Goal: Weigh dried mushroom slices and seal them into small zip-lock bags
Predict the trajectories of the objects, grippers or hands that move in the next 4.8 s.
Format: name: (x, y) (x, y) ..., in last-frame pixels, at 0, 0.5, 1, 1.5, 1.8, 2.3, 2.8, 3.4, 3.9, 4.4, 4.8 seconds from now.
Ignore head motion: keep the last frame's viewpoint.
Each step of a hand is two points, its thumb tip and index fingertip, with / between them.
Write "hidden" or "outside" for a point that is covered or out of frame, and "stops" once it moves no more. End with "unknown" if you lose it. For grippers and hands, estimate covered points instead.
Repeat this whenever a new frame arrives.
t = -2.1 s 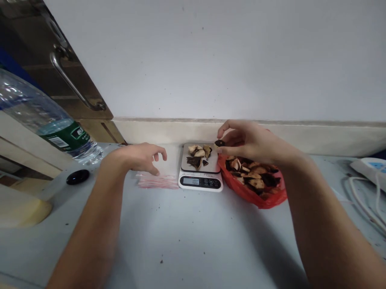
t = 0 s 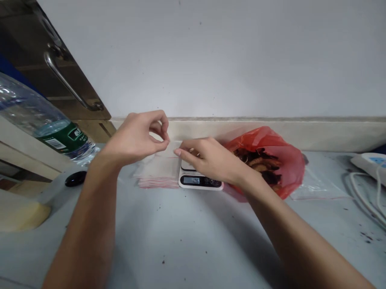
small clear zip-lock bag: (164, 159) (184, 150) (169, 147) (168, 148) (172, 147) (175, 144) (167, 153) (175, 154) (180, 154) (183, 151) (183, 150)
portion of dried mushroom slices: (198, 156) (198, 156) (198, 156) (198, 156) (198, 156) (198, 156) (192, 152) (198, 155) (201, 147) (196, 144) (197, 141)
left hand: (169, 141)/(163, 135) (195, 175)/(195, 124) (178, 158)/(174, 136) (177, 159)/(173, 137) (183, 160)/(177, 138) (182, 158)/(182, 128) (168, 161)/(170, 135) (173, 166)/(179, 146) (187, 168)/(191, 147) (193, 161)/(191, 144) (192, 160)/(192, 146)
right hand: (175, 151)/(180, 162) (187, 135)/(200, 135) (246, 157)/(236, 154) (237, 142)/(227, 140) (194, 140)/(185, 144) (189, 140)/(190, 136) (187, 165)/(191, 148) (198, 156)/(191, 154) (200, 152)/(192, 144) (197, 152)/(184, 142) (192, 148)/(189, 146)

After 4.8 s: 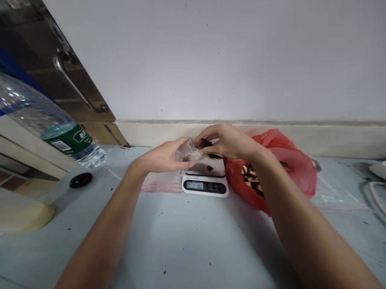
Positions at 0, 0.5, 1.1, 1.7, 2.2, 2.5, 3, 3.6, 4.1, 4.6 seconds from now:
small clear zip-lock bag: (186, 154) (185, 154) (182, 150) (177, 158) (169, 164) (167, 165) (168, 166) (174, 161) (174, 162) (183, 154)
portion of dried mushroom slices: (201, 146) (197, 145) (178, 160) (168, 167) (153, 177) (152, 177) (152, 179) (158, 176) (159, 177) (173, 176)
tan dried mushroom slice: hidden (202, 212) (202, 212) (202, 212) (202, 212) (198, 211) (205, 170) (180, 158) hidden hidden
left hand: (196, 165)/(196, 150) (197, 165)/(197, 148) (193, 157)/(191, 140) (181, 171)/(187, 143) (173, 176)/(179, 152) (170, 176)/(176, 151) (171, 179)/(181, 155) (177, 172)/(185, 148) (179, 174)/(186, 152) (194, 165)/(196, 133)
right hand: (196, 153)/(193, 150) (193, 148)/(194, 145) (195, 134)/(193, 127) (214, 165)/(209, 163) (213, 187)/(206, 182) (206, 219)/(205, 213) (211, 178)/(206, 176) (212, 172)/(205, 170) (208, 169)/(201, 164) (203, 128)/(204, 137)

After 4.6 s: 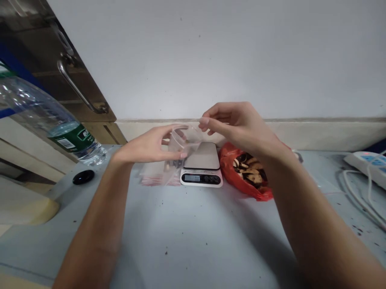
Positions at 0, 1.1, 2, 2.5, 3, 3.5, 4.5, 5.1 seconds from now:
small clear zip-lock bag: (181, 146) (207, 145) (204, 150) (206, 153) (204, 151) (213, 147) (326, 151) (326, 151)
portion of dried mushroom slices: (173, 164) (203, 158) (200, 161) (202, 160) (201, 161) (205, 158) hidden (307, 145)
left hand: (190, 155)/(192, 129) (203, 130)/(200, 138) (196, 135)/(193, 142) (207, 137)/(199, 145) (189, 138)/(184, 146) (201, 133)/(198, 140) (248, 190)/(249, 187) (251, 181)/(248, 176)
right hand: (198, 123)/(199, 131) (207, 136)/(217, 140) (207, 139)/(220, 145) (203, 142)/(218, 146) (225, 140)/(233, 144) (231, 146)/(236, 146) (288, 155)/(296, 156) (252, 171)/(247, 166)

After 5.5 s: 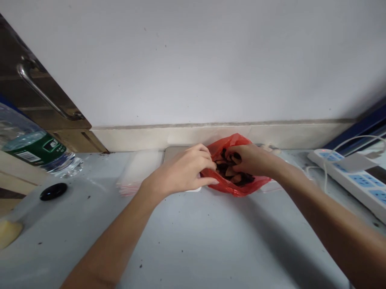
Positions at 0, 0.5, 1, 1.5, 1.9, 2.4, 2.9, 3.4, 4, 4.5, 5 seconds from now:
portion of dried mushroom slices: (232, 159) (245, 146) (180, 160) (177, 163) (178, 161) (178, 161) (178, 161) (177, 160) (179, 160) (178, 161) (175, 161)
left hand: (217, 183)/(217, 180) (185, 163)/(184, 159) (163, 173)/(161, 167) (166, 173)/(162, 167) (165, 170)/(160, 167) (166, 171)/(163, 171) (162, 172)/(161, 172) (166, 156)/(170, 157) (167, 151)/(168, 156) (168, 154)/(165, 160) (147, 178)/(150, 173)
right hand: (235, 168)/(235, 168) (232, 150)/(231, 144) (179, 157)/(174, 155) (174, 154)/(180, 155) (193, 141)/(189, 140) (204, 145)/(204, 143) (202, 164)/(192, 168) (196, 163)/(195, 172) (197, 164)/(196, 170) (195, 165)/(190, 169) (200, 156)/(198, 158)

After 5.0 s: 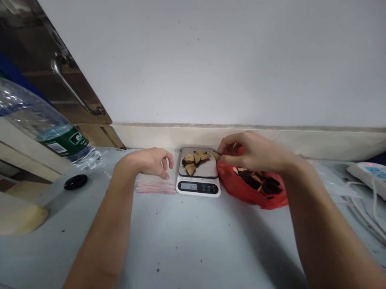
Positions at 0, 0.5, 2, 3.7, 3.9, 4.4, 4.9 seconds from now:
small clear zip-lock bag: (157, 179) (157, 179) (172, 147) hidden (184, 159) (184, 153) (187, 146)
portion of dried mushroom slices: (195, 161) (195, 161) (195, 161) (193, 152) (194, 153) (187, 146) (181, 161)
left hand: (166, 177)/(168, 172) (158, 170)/(167, 167) (182, 166)/(176, 133) unknown
right hand: (225, 159)/(222, 161) (248, 164)/(262, 172) (189, 146)/(193, 143) (186, 154)/(197, 144) (186, 156)/(195, 149) (187, 145)/(195, 146) (199, 142)/(205, 147)

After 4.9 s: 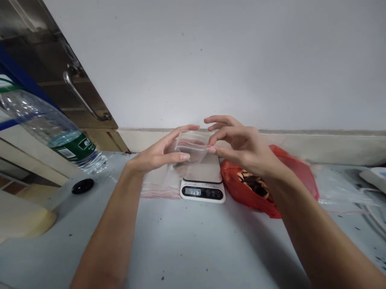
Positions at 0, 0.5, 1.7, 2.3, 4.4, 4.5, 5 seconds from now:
small clear zip-lock bag: (192, 153) (203, 154) (205, 163) (206, 158) (321, 169) (321, 169) hidden
portion of dried mushroom slices: (186, 166) (205, 164) (204, 173) (202, 170) (316, 162) (316, 162) hidden
left hand: (194, 160)/(199, 128) (195, 132)/(188, 132) (200, 140)/(199, 146) (191, 134)/(190, 140) (216, 171)/(218, 172) stops
right hand: (204, 149)/(210, 153) (215, 137)/(225, 141) (206, 149)/(222, 155) (235, 144)/(243, 151) (256, 193)/(240, 164) (260, 190)/(243, 169) (277, 172)/(263, 172)

